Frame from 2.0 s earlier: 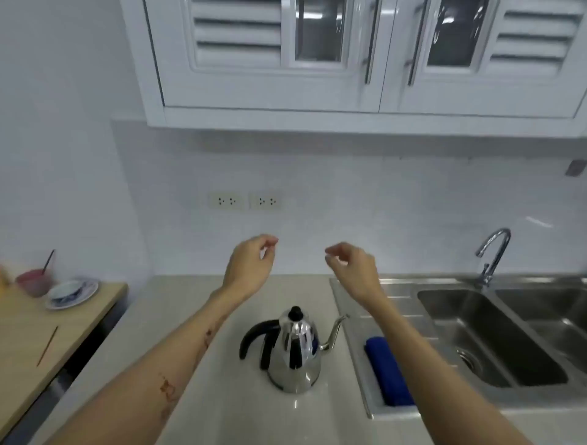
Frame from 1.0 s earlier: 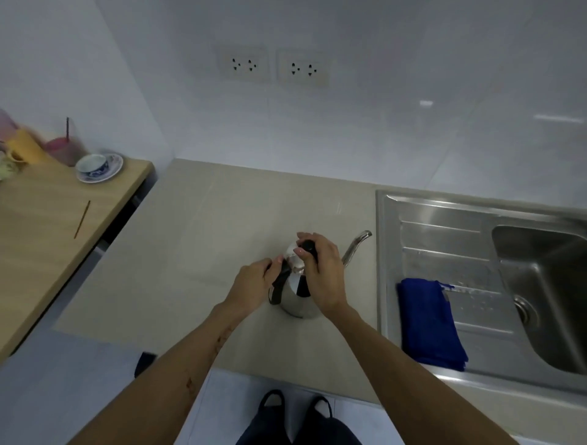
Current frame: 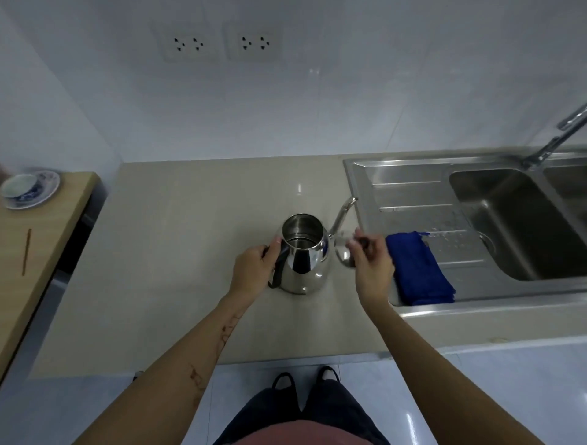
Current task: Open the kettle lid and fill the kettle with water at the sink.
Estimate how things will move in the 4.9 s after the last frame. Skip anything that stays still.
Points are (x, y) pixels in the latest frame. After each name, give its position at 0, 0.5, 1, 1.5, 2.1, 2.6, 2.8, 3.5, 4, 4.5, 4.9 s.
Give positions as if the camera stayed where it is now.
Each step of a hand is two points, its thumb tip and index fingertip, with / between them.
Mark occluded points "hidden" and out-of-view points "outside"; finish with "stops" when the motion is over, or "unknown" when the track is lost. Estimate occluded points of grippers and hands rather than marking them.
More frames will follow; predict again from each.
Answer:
steel gooseneck kettle: (303, 260) (307, 255) (429, 192) (569, 176) (562, 156) (566, 153) (564, 153) (564, 155) (580, 150) (571, 152) (569, 149)
steel kettle lid with black knob: (349, 250) (341, 302) (377, 293) hidden hidden hidden hidden hidden hidden hidden hidden
chrome faucet lever: (551, 145) (551, 145) (551, 145) (551, 145) (547, 139) (543, 134) stops
left hand: (278, 237)/(270, 269) (287, 234)/(284, 266) (403, 169)/(395, 204) (538, 148)/(531, 181) (537, 134)/(536, 162) (538, 129)/(537, 157) (536, 128)/(533, 154) (536, 130)/(526, 159) (543, 129)/(537, 157) (535, 131)/(529, 158) (539, 125)/(528, 154)
right hand: (351, 243)/(356, 238) (335, 292)/(347, 276) (460, 209)/(463, 202) (586, 166)/(582, 159) (546, 161)/(548, 130) (555, 160)/(548, 133) (557, 159)/(547, 139) (554, 163)/(542, 145) stops

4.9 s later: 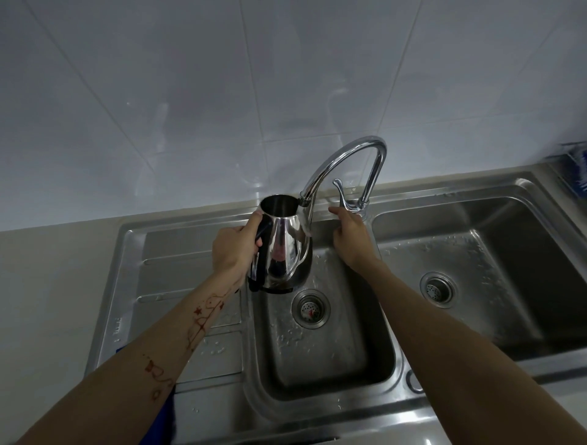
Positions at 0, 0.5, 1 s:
right hand: (345, 231)/(334, 209) (349, 222)/(339, 195) (340, 208)/(334, 177)

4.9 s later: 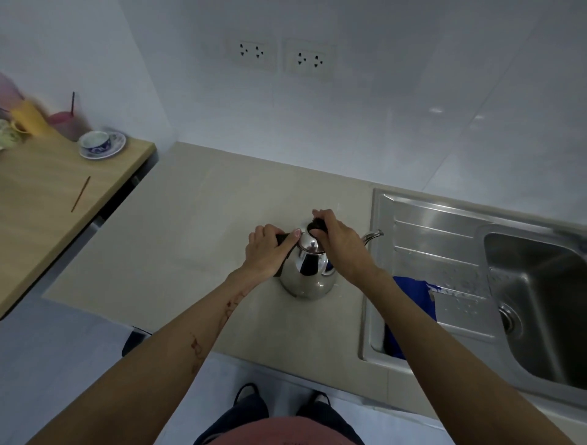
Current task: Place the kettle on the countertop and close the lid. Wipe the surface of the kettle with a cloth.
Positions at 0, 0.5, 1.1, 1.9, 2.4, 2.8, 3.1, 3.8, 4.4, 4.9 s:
steel gooseneck kettle: (307, 268) (307, 268) (307, 268) (307, 268) (307, 268) (302, 261) (303, 261) (307, 259) (298, 255) (297, 258)
blue cloth: (413, 303) (413, 303) (413, 303) (414, 313) (360, 253) (320, 257) (325, 243) (318, 230) (317, 239) (324, 245)
left hand: (297, 231)/(283, 236) (298, 234)/(281, 236) (300, 257)/(302, 246) (372, 320)/(372, 302) (299, 272)/(303, 251) (276, 245)/(281, 232) (276, 246)/(282, 232) (277, 246)/(283, 231) (277, 246)/(284, 233) (291, 255)/(281, 262)
right hand: (314, 230)/(315, 217) (316, 230)/(312, 219) (348, 262)/(353, 243) (401, 318)/(407, 295) (361, 274)/(362, 241) (317, 285)/(322, 249) (326, 259)/(335, 224) (307, 213)/(294, 220) (303, 253)/(329, 230) (317, 263)/(330, 229)

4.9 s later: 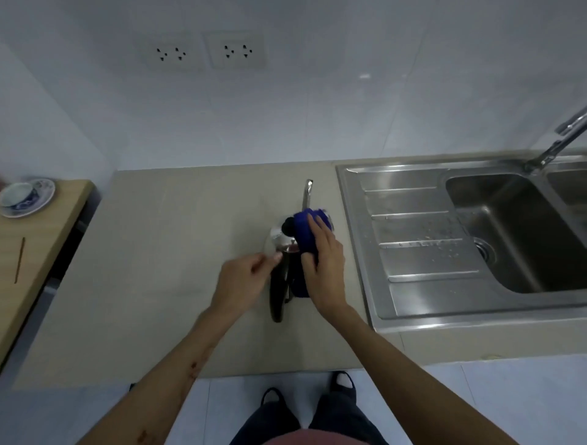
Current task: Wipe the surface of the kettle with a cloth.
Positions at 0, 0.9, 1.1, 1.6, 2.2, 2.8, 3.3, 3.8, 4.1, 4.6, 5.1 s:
steel gooseneck kettle: (285, 257) (294, 257) (294, 253) (291, 253) (287, 253) (293, 252) (291, 252) (290, 253) (291, 263) (294, 264) (295, 270)
steel kettle lid with black knob: (286, 233) (293, 233) (292, 233) (289, 231) (288, 231) (290, 231) (289, 230) (289, 235) (295, 243) stops
blue cloth: (310, 237) (318, 265) (317, 297) (314, 304) (320, 237) (325, 252) (326, 240) (324, 241) (330, 226) (331, 234) (329, 279)
left hand: (279, 256)/(271, 267) (290, 233)/(284, 225) (290, 233)/(284, 227) (287, 231)/(280, 224) (285, 233)/(280, 226) (287, 232)/(279, 228) (285, 233)/(281, 226) (292, 244)/(280, 232) (295, 255)/(291, 241) (306, 232)/(296, 226) (313, 251)/(292, 234)
right hand: (308, 256)/(310, 219) (308, 289)/(309, 262) (311, 321)/(310, 294) (307, 324)/(305, 305) (312, 244)/(317, 224) (325, 247)/(323, 244) (323, 246)/(316, 239) (323, 250)/(315, 240) (329, 238)/(320, 224) (330, 241)/(318, 230) (330, 258)/(323, 269)

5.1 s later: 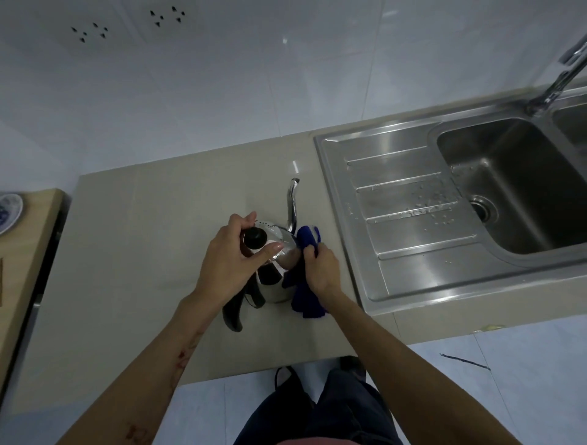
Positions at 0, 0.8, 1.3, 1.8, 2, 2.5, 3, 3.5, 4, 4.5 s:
steel gooseneck kettle: (271, 265) (267, 272) (264, 274) (265, 271) (265, 270) (262, 274) (267, 270) (266, 268) (266, 267) (259, 269)
steel kettle lid with black knob: (259, 242) (253, 245) (253, 245) (255, 246) (254, 245) (250, 247) (253, 244) (254, 245) (252, 244) (246, 245)
blue cloth: (307, 271) (315, 211) (316, 212) (299, 259) (300, 272) (303, 246) (287, 242) (291, 246) (305, 263) (298, 267)
left hand: (281, 247)/(258, 229) (270, 257)/(258, 225) (270, 255)/(257, 226) (269, 256)/(258, 225) (270, 255)/(259, 227) (263, 263)/(269, 228) (264, 268)/(252, 224) (262, 270)/(251, 221) (257, 270)/(250, 221) (245, 273)/(248, 225)
right hand: (310, 245)/(305, 258) (329, 236)/(298, 216) (314, 222)/(318, 195) (296, 229)/(290, 237) (309, 233)/(298, 244) (300, 219)/(291, 198) (270, 229)/(258, 218) (286, 233)/(274, 227) (303, 243)/(294, 246) (302, 250)/(295, 248)

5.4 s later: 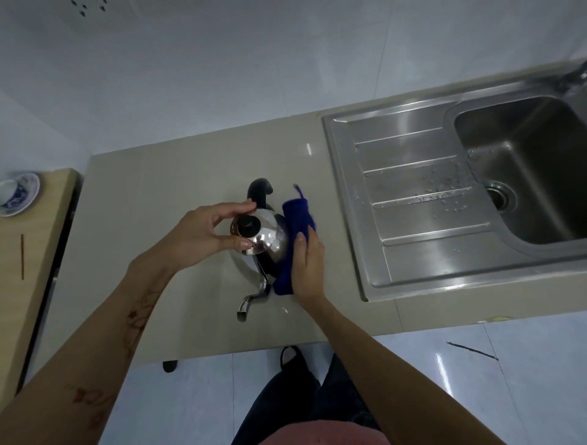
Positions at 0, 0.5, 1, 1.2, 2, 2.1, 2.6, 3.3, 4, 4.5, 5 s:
steel gooseneck kettle: (260, 243) (262, 245) (260, 245) (260, 250) (263, 257) (264, 263) (264, 261) (266, 259) (265, 251) (255, 238) (268, 234)
steel kettle lid with black knob: (249, 228) (251, 229) (250, 231) (245, 232) (247, 236) (244, 235) (246, 239) (247, 235) (248, 225) (244, 224) (255, 212)
blue cloth: (294, 237) (293, 235) (285, 233) (306, 259) (300, 212) (265, 202) (282, 222) (302, 231) (310, 227) (315, 225) (330, 237)
left hand: (250, 248)/(257, 204) (250, 247)/(248, 210) (260, 253)/(253, 210) (247, 257)/(253, 210) (269, 257)/(251, 217) (270, 258)/(253, 223) (263, 268)/(255, 219) (250, 264)/(264, 207) (256, 248)/(238, 237) (285, 243)/(293, 250) (275, 249)/(287, 258)
right hand: (298, 232)/(289, 230) (296, 217)/(284, 212) (287, 217)/(278, 212) (303, 229)/(298, 237) (303, 204)/(296, 190) (267, 214)/(255, 196) (283, 189)/(283, 210) (304, 222)/(293, 220) (309, 213)/(299, 222) (316, 212)/(299, 205) (326, 228)/(319, 219)

